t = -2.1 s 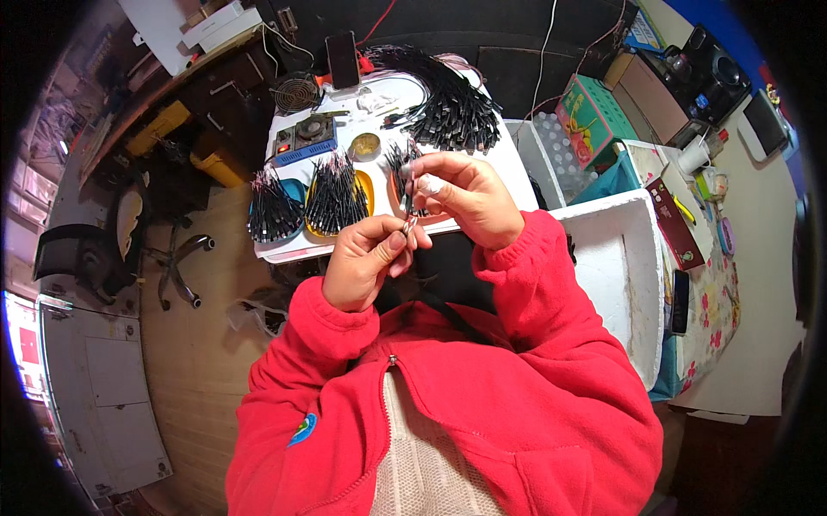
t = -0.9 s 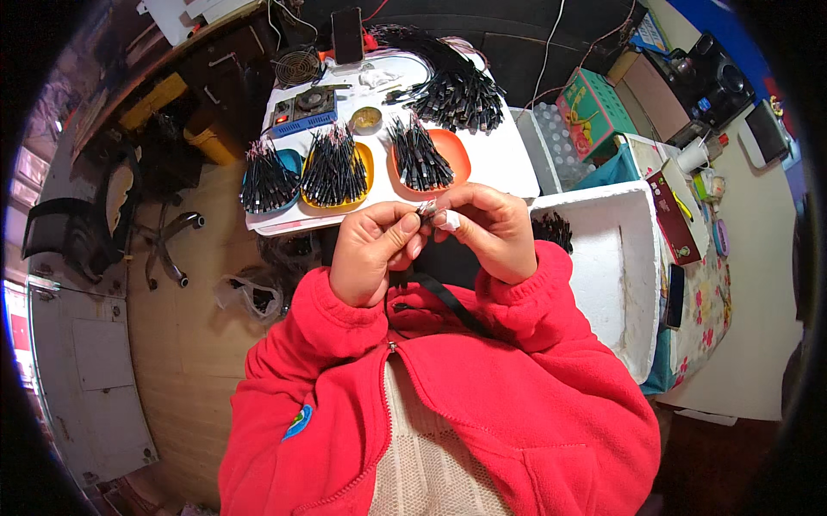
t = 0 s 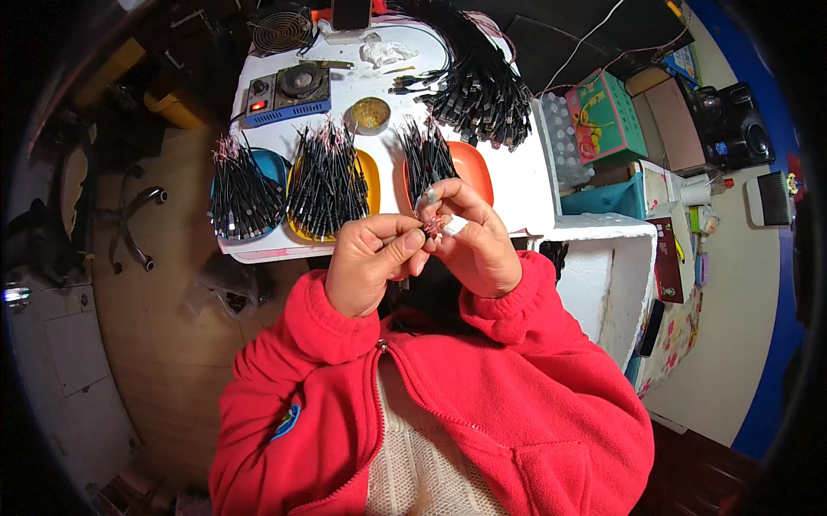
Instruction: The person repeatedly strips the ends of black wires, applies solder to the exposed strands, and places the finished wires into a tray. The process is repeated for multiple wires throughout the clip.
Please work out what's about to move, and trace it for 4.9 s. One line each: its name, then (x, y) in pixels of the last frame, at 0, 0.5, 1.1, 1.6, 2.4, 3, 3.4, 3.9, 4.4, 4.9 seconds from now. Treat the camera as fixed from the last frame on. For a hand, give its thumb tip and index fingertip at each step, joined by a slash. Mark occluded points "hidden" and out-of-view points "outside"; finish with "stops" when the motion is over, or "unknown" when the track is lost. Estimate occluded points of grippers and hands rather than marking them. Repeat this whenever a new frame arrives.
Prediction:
black multi-connector cable bundle: (429, 228) (436, 253) (431, 264) (435, 279) (448, 302) (445, 305) (437, 303) (436, 317) (423, 330) (428, 340)
left hand: (417, 235)/(428, 241) (426, 256)/(441, 258) (422, 270)/(438, 273) (428, 285)/(438, 294) (442, 314)/(446, 309) (431, 315)/(438, 302) (429, 310)/(431, 300) (425, 320)/(431, 321) (415, 334)/(425, 328) (416, 340)/(428, 334)
right hand: (448, 220)/(438, 202) (442, 234)/(436, 229) (433, 249)/(429, 240) (450, 256)/(444, 269) (461, 308)/(466, 297) (459, 310)/(466, 301) (461, 314)/(466, 294) (454, 326)/(452, 303) (459, 319)/(464, 314) (448, 337)/(450, 330)

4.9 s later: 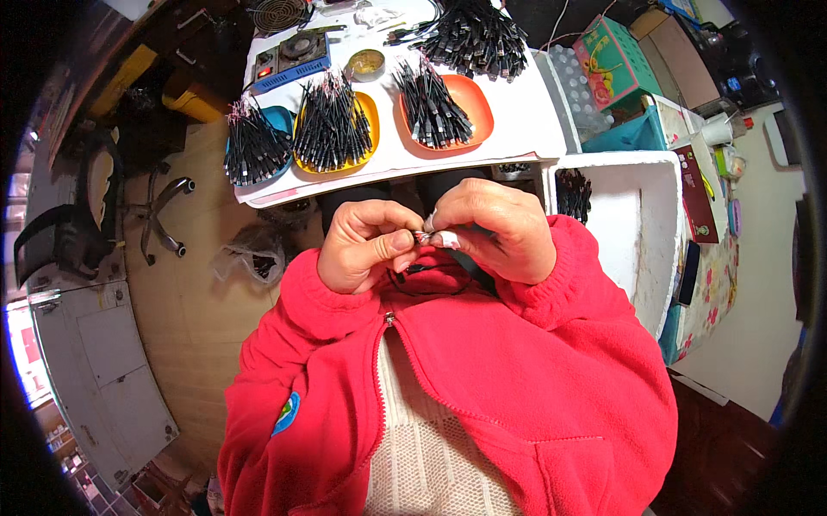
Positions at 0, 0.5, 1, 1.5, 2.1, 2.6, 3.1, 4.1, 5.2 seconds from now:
black multi-connector cable bundle: (420, 237) (421, 238) (430, 244) (437, 248) (433, 235) (432, 235) (428, 237) (347, 179) (344, 175)
left hand: (406, 238)/(420, 233) (406, 238)/(421, 234) (414, 241)/(428, 238) (422, 248)/(429, 243) (422, 234)/(429, 233) (414, 233)/(433, 231) (417, 242)/(429, 235) (362, 70)/(359, 67) (349, 66)/(345, 64)
right hand: (445, 238)/(439, 221) (457, 248)/(445, 221) (454, 250)/(449, 224) (450, 248)/(448, 244) (448, 241)/(449, 230) (449, 238)/(448, 222) (445, 238)/(443, 225) (413, 222)/(407, 226) (419, 240)/(418, 239)

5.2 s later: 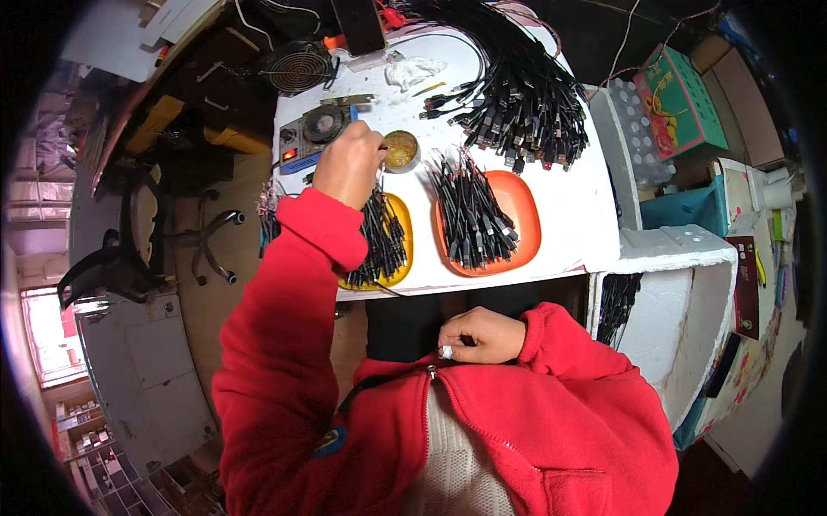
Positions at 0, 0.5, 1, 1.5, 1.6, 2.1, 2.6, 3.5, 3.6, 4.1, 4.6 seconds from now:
black multi-connector cable bundle: (379, 284) (367, 290) (365, 291) (366, 293) (366, 293) (340, 316) (374, 322) (632, 328) hidden hidden hidden
small black fan with wire grille: (298, 70) (298, 70) (298, 70) (298, 70) (298, 70) (298, 70) (298, 70) (298, 70) (300, 69) (307, 71) (307, 87)
left hand: (379, 152)/(375, 150) (309, 138)/(308, 132) (310, 127)/(311, 122) (310, 126)/(310, 125) (310, 125)/(312, 124) (298, 158)/(292, 150) (374, 352)/(365, 319) (259, 91)/(256, 69) (273, 83)/(266, 58) (272, 78)/(273, 56) (276, 95)/(277, 73)
right hand: (450, 355)/(450, 352) (451, 357)/(448, 354) (452, 353)/(448, 348) (452, 352)/(448, 347) (452, 352)/(448, 347) (448, 352)/(447, 347) (380, 365)/(368, 321) (644, 335)/(646, 343) (650, 330)/(655, 334) (653, 317)/(654, 308) (642, 314)/(642, 302)

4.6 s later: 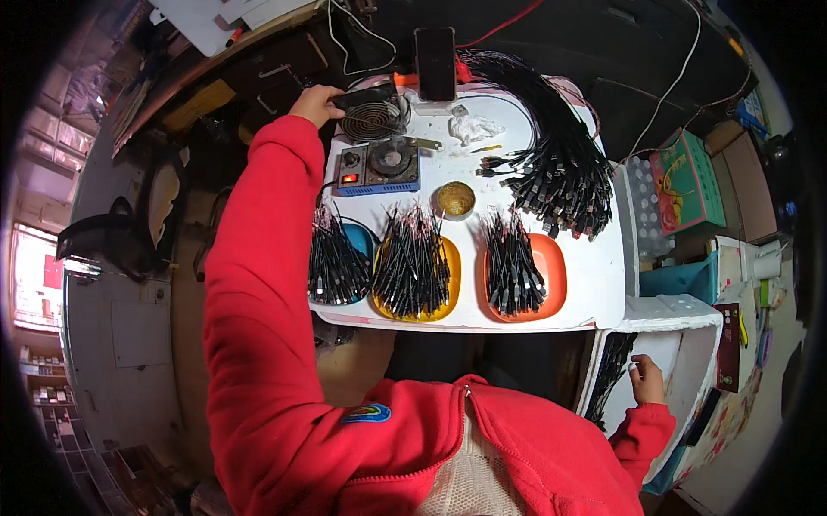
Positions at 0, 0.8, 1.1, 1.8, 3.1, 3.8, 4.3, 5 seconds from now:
black multi-connector cable bundle: hidden hidden hidden hidden (326, 214) (364, 308) (412, 334) (465, 310)
short black cable: hidden hidden hidden hidden (418, 240) (433, 257) (424, 314) hidden
left hand: (339, 115)/(344, 94) (341, 153)/(342, 138) (348, 162)/(349, 148) (347, 157)/(346, 142) (345, 215)/(335, 212) (350, 259)/(363, 257) (402, 295)/(415, 298) (461, 313)/(470, 312)
right hand: (633, 370)/(634, 360) (628, 367)/(630, 358) (627, 365)/(627, 356) (620, 365)/(621, 357) (409, 253)/(426, 251) (431, 267)/(442, 267) (443, 352)/(455, 348) (478, 313)/(479, 305)

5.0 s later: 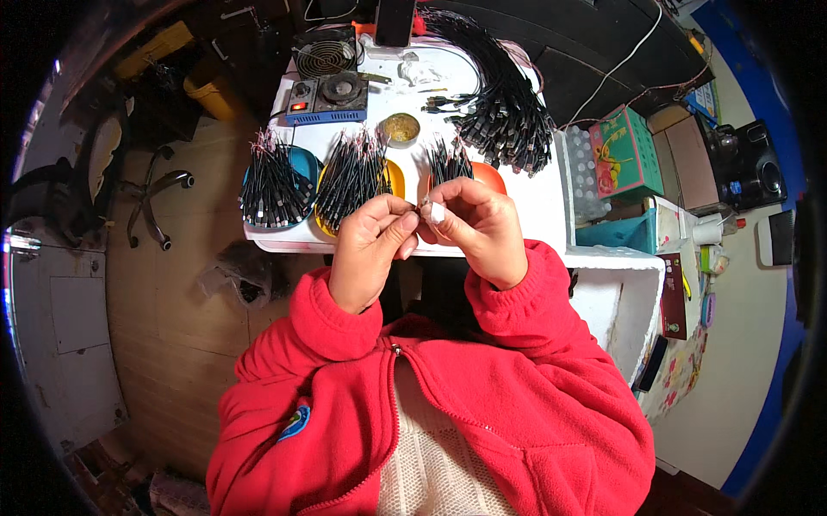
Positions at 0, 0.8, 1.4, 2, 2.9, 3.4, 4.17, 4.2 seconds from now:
black multi-connector cable bundle: (416, 212) (433, 256) (438, 269) (410, 229) (424, 244) (442, 244) (452, 253) (452, 254)
short black cable: hidden hidden hidden (456, 178) (438, 240) hidden hidden hidden
left hand: (412, 213)/(420, 215) (419, 258)/(430, 264) (429, 275)/(440, 269) (408, 232)/(417, 234) (422, 215)/(434, 215) (434, 238)/(445, 240) (440, 257)/(452, 257) (442, 259)/(455, 259)
right hand: (429, 214)/(429, 209) (450, 250)/(439, 245) (443, 264)/(428, 256) (456, 185)/(466, 189) (442, 279)/(454, 273) (455, 243)/(455, 235) (465, 240)/(457, 231) (465, 244)/(455, 234)

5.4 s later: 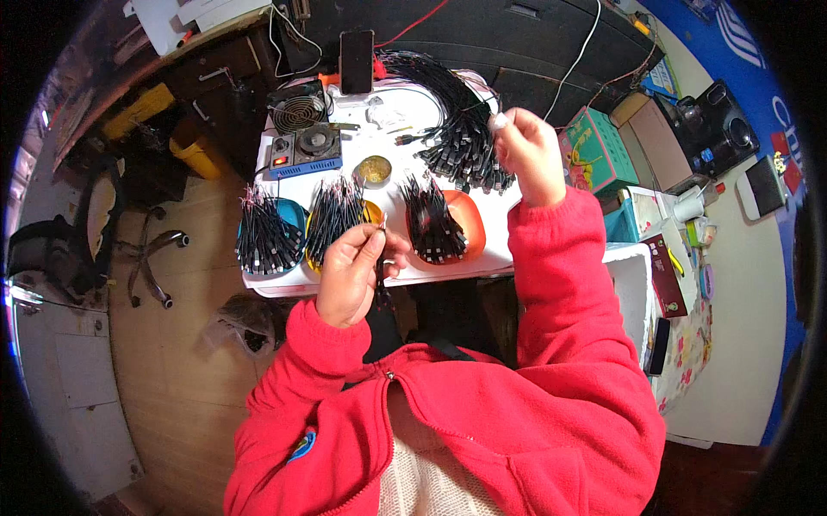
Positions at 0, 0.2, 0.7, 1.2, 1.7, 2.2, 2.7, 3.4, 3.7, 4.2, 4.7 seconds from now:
black multi-connector cable bundle: (381, 258) (401, 249) (385, 267) (418, 272) (420, 275) (421, 266) (424, 275) (429, 294) (426, 293) (430, 318) (438, 316)
long black USB cable: (492, 106) (416, 231) hidden hidden hidden hidden hidden hidden hidden hidden hidden
left hand: (379, 234)/(391, 240) (391, 205)/(408, 210) (381, 261)/(396, 259) (404, 272)/(417, 267) (414, 283)/(427, 282) (414, 273)/(426, 274) (416, 284)/(428, 277) (423, 300)/(434, 296) (422, 302)/(431, 296) (420, 327)/(427, 332) (424, 328)/(428, 321)
right hand: (488, 124)/(493, 139) (419, 290)/(433, 289) (429, 273)/(424, 272) (435, 260)/(433, 252) (438, 262)/(434, 272) (434, 260)/(426, 258) (429, 261)/(421, 259) (432, 285)/(430, 264) (429, 283)/(439, 287) (459, 315)/(456, 291) (449, 319)/(450, 315)

